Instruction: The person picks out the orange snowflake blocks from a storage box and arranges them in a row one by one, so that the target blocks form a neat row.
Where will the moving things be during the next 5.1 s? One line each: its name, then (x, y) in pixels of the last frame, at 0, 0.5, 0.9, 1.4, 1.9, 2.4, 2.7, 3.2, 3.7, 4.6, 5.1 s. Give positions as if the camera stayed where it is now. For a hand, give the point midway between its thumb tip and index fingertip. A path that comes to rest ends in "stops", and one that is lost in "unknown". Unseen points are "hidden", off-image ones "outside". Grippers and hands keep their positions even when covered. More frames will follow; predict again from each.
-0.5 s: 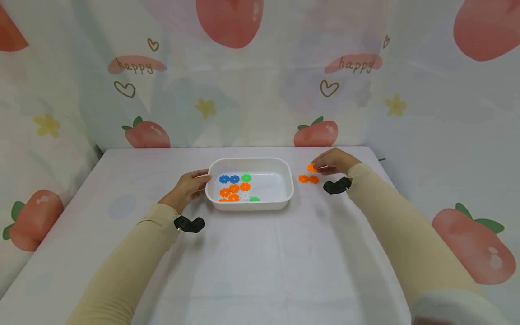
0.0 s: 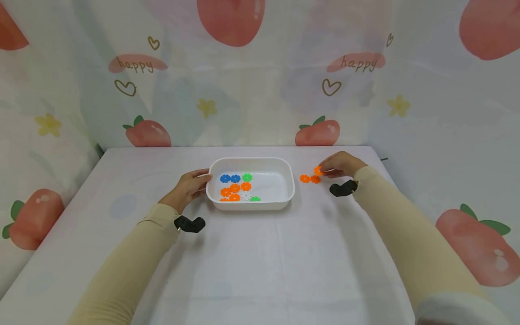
right hand: (329, 168) (332, 172) (333, 174) (335, 175) (336, 174) (331, 168) (315, 163) (290, 165) (276, 173) (267, 175) (260, 179)

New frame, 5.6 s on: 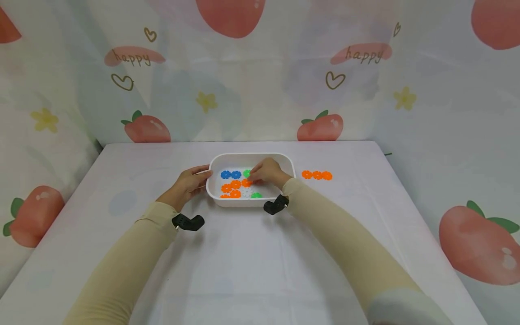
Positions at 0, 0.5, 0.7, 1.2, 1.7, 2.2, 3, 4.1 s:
orange snowflake block: (247, 182) (246, 183) (246, 183) (247, 182) (250, 182) (253, 182) (258, 183) (263, 179)
right hand: (259, 177) (257, 179) (256, 180) (256, 180) (260, 180) (263, 180) (269, 182) (272, 177)

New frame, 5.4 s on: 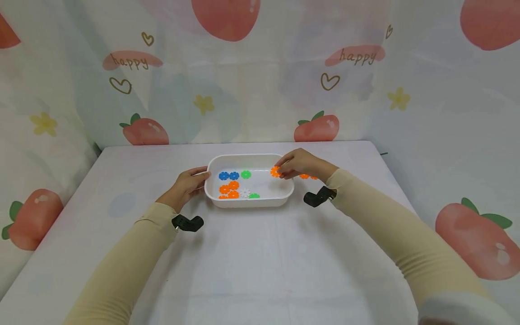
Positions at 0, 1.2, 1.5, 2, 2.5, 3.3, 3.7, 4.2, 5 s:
orange snowflake block: (275, 172) (294, 168) (299, 168) (310, 167) (321, 167) (329, 172) (331, 173) stops
right hand: (286, 169) (304, 166) (310, 165) (319, 164) (331, 165) (339, 169) (341, 171) stops

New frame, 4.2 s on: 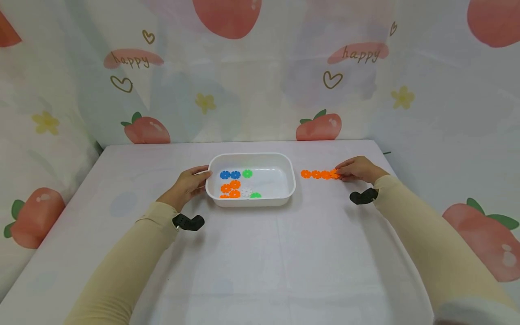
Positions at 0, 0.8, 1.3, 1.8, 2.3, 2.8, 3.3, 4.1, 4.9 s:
right hand: (345, 171) (347, 168) (330, 158) (304, 151) (281, 155) (265, 163) (256, 168) (248, 176) (245, 180)

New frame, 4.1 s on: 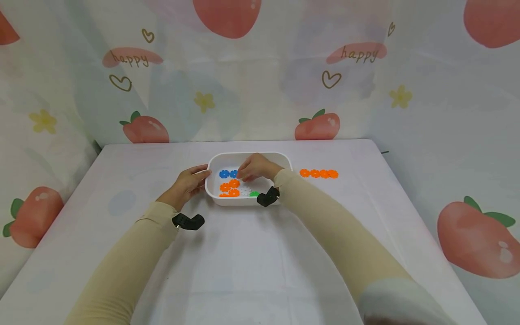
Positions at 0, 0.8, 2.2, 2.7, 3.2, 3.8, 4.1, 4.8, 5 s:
orange snowflake block: (234, 183) (234, 184) (233, 183) (234, 183) (237, 182) (250, 177) (256, 175) (261, 171) (265, 172)
right hand: (247, 176) (244, 179) (244, 180) (245, 180) (247, 180) (261, 174) (265, 174) (272, 170) (275, 170)

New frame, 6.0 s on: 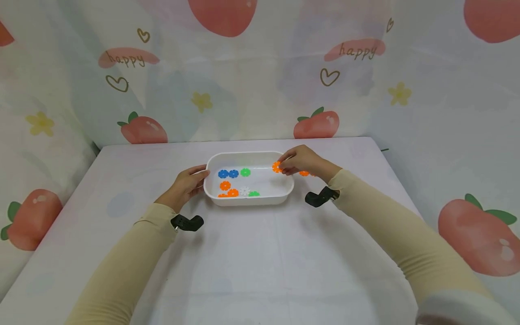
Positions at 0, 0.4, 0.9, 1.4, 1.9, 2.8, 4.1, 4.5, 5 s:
orange snowflake block: (277, 167) (282, 167) (289, 167) (296, 166) (301, 170) (303, 176) (305, 177) (305, 177) hidden
right hand: (288, 165) (293, 166) (300, 165) (307, 165) (313, 168) (314, 174) (309, 160) (285, 159) (256, 169)

